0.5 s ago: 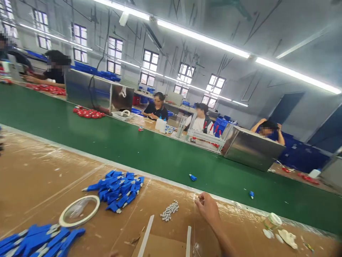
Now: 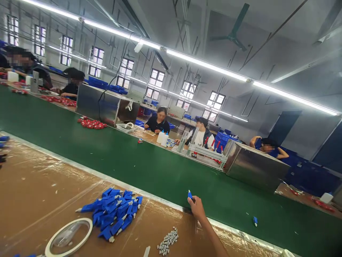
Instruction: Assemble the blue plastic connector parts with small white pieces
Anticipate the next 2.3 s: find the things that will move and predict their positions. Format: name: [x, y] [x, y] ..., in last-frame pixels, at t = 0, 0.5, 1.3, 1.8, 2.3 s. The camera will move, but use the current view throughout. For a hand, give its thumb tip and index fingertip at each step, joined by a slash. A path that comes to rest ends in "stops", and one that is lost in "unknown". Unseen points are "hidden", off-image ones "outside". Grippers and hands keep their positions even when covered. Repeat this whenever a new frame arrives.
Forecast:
blue plastic connector with white tip: [191, 196] outside outside outside outside

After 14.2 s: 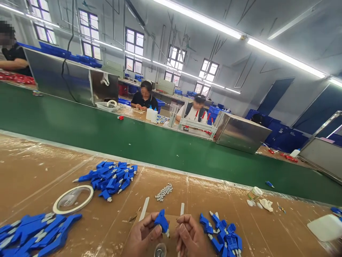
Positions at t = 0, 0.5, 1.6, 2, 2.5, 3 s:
blue plastic connector with white tip: hidden [151, 227] [146, 228] [143, 227] stops
right hand: [178, 229]/[173, 228] [161, 245]/[162, 244] [156, 248]/[153, 247] [165, 244]/[164, 254] [167, 244]/[163, 254] [164, 243]/[164, 255]

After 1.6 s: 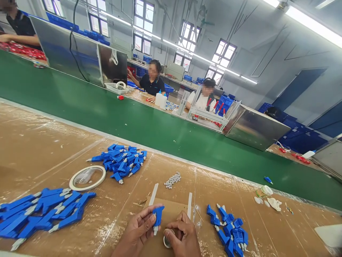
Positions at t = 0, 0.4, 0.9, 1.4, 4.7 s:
blue plastic connector with white tip: [158, 216] [154, 215] [153, 216] [154, 216] [162, 238]
thin applicator stick: [170, 234] [172, 236] [173, 235] [171, 236] [178, 238]
left hand: [157, 215]/[160, 206] [154, 214]/[157, 205] [154, 216]/[156, 206] [155, 214]/[157, 205] [161, 232]/[168, 226]
right hand: [166, 232]/[163, 231] [174, 230]/[172, 239] [176, 232]/[172, 240] [174, 231]/[173, 240] [186, 238]/[180, 240]

